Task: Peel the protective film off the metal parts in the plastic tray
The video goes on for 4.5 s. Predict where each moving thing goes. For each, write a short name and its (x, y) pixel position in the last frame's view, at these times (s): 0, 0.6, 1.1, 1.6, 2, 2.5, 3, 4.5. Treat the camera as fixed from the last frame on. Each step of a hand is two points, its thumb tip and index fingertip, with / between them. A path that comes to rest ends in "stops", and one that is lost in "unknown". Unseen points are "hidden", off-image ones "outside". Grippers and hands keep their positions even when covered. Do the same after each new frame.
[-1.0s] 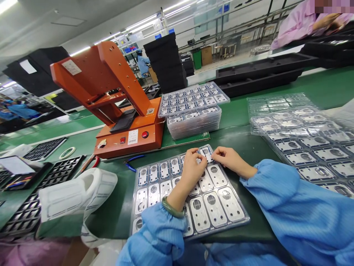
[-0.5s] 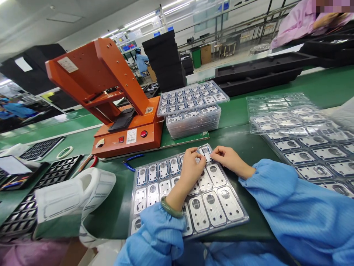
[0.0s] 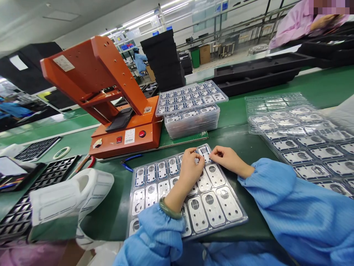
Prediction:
small silver metal plate with dark edge: (205, 154) (205, 154) (205, 154) (205, 154) (204, 153) (202, 152) (200, 156) (200, 160)
left hand: (202, 158)/(203, 162) (202, 161)/(203, 162) (203, 161)/(202, 162) (203, 161)/(202, 162) (201, 160)/(202, 161) (201, 157)/(198, 155) (207, 162)/(200, 156) (193, 155)/(198, 156)

